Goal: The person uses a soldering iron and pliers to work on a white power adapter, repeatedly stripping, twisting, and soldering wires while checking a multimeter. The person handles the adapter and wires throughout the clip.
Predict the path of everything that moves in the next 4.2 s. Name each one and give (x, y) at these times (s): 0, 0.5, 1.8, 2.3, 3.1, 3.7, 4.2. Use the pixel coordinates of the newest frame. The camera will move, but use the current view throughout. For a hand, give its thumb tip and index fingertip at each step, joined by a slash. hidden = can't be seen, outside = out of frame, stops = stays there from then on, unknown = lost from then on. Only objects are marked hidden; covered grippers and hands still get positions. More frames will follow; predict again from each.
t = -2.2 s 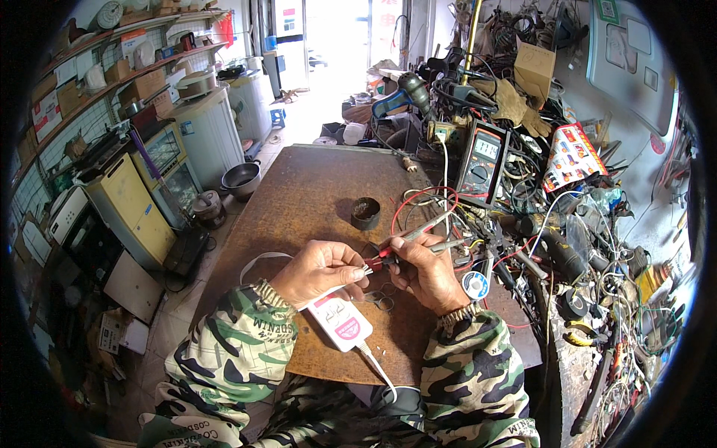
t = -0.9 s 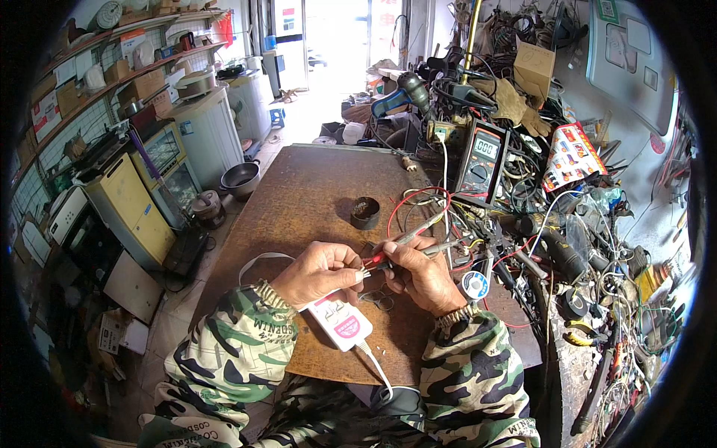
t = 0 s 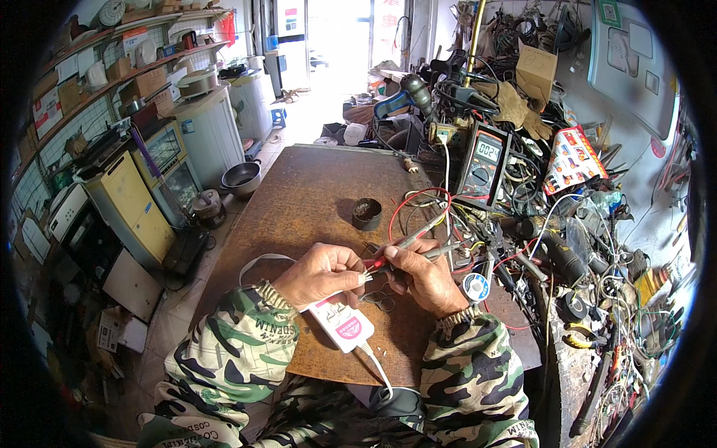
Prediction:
right hand: (391, 249)/(382, 260) (391, 251)/(383, 261) (385, 252)/(386, 274) (385, 252)/(386, 273) (401, 241)/(393, 253) (399, 243)/(391, 254) (395, 247)/(395, 266)

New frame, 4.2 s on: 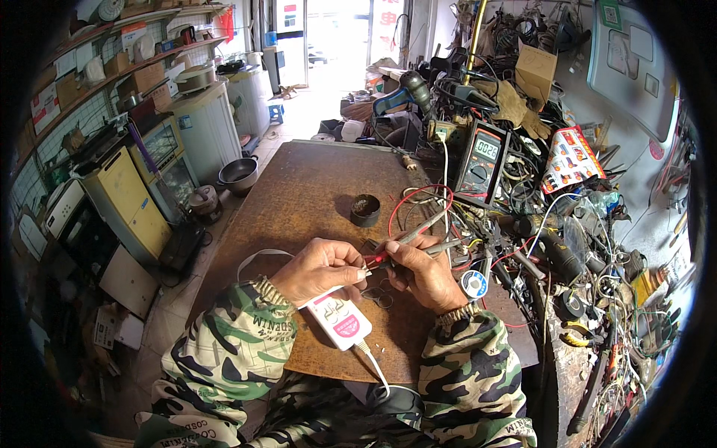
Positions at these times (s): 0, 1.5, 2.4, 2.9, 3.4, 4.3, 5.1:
right hand: (393, 244)/(393, 263) (390, 245)/(387, 265) (389, 248)/(391, 270) (389, 248)/(392, 272) (382, 250)/(379, 267) (388, 249)/(391, 271) (388, 250)/(380, 260)

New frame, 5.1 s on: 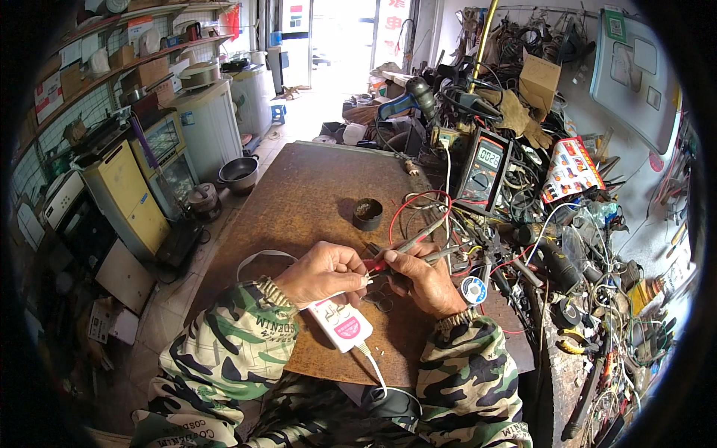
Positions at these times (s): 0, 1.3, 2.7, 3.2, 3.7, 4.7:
pair of red and black multimeter probes: (408, 251) (407, 252) (405, 252) (400, 254) (426, 240) (431, 246)
left hand: (365, 282)/(362, 282) (365, 281)/(362, 280) (363, 283)/(359, 283) (361, 282)/(357, 283) (362, 273)/(360, 272) (338, 317)/(352, 270)
right hand: (391, 254)/(382, 264) (392, 253)/(392, 276) (389, 254)/(389, 273) (385, 257)/(383, 273) (415, 233)/(409, 248) (419, 245)/(416, 255)

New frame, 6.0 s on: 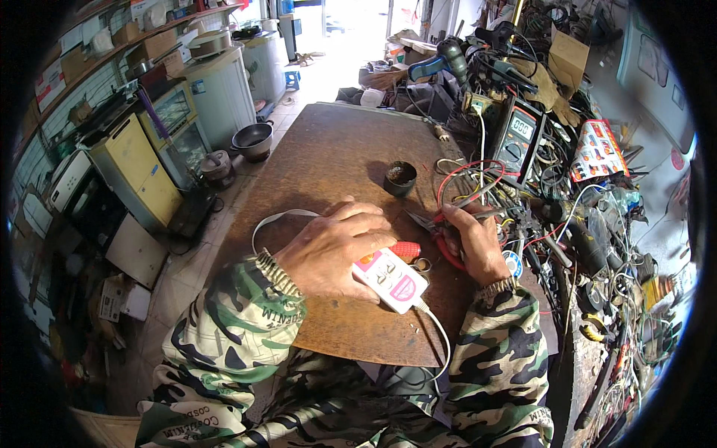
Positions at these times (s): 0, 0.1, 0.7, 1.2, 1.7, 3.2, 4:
left hand: (376, 292)/(395, 241) (380, 299)/(400, 245) (383, 302)/(393, 251) (385, 299)/(391, 250) (381, 290)/(389, 249) (373, 273)/(381, 242) (382, 275)/(377, 247)

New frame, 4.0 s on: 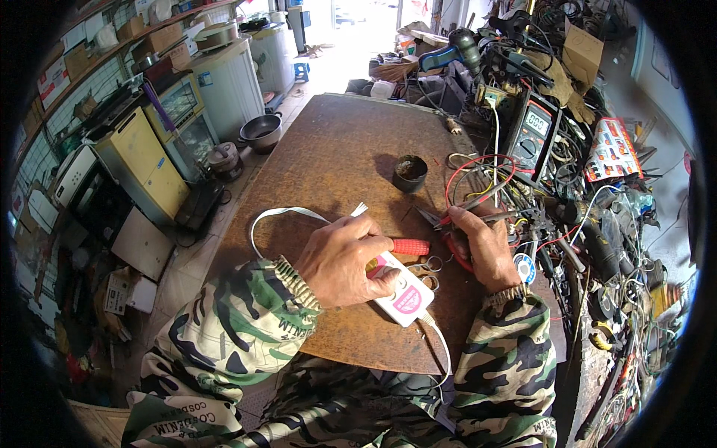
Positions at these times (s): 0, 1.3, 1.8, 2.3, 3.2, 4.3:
white and pink power adapter with cord: (394, 287) (396, 290) (385, 302) (388, 302) (396, 303) (395, 302)
pair of red and black multimeter probes: (472, 211) (474, 204) (467, 205) (438, 223) stops
left hand: (389, 275)/(385, 245) (383, 305)/(401, 264) (371, 321)/(378, 284) (372, 322)/(382, 287) (377, 322)/(393, 288) (347, 245)/(341, 228)
right hand: (457, 210)/(452, 223) (459, 203)/(455, 217) (453, 202)/(445, 212) (417, 228)/(413, 239) (417, 225)/(408, 234) (419, 220)/(413, 232)

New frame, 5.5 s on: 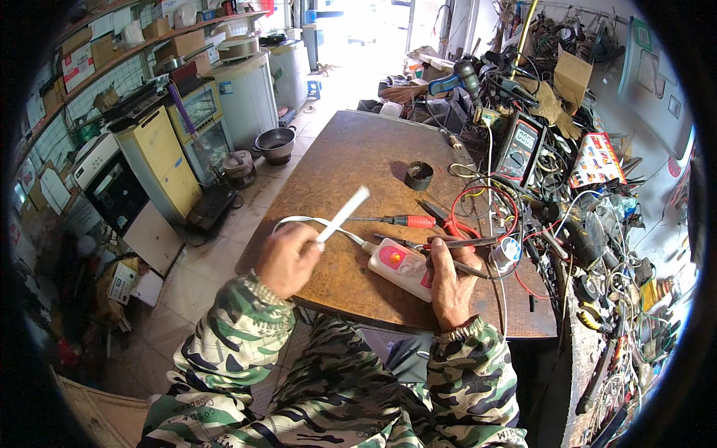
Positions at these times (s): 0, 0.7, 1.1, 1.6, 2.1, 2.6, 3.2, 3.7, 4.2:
left hand: (319, 245)/(313, 240) (312, 225)/(310, 210) (353, 251)/(357, 233) (327, 225)/(333, 215) (309, 205)/(315, 190) (306, 199)/(296, 182) (300, 193)/(299, 191) (306, 200)/(312, 190) (275, 176)/(276, 174)

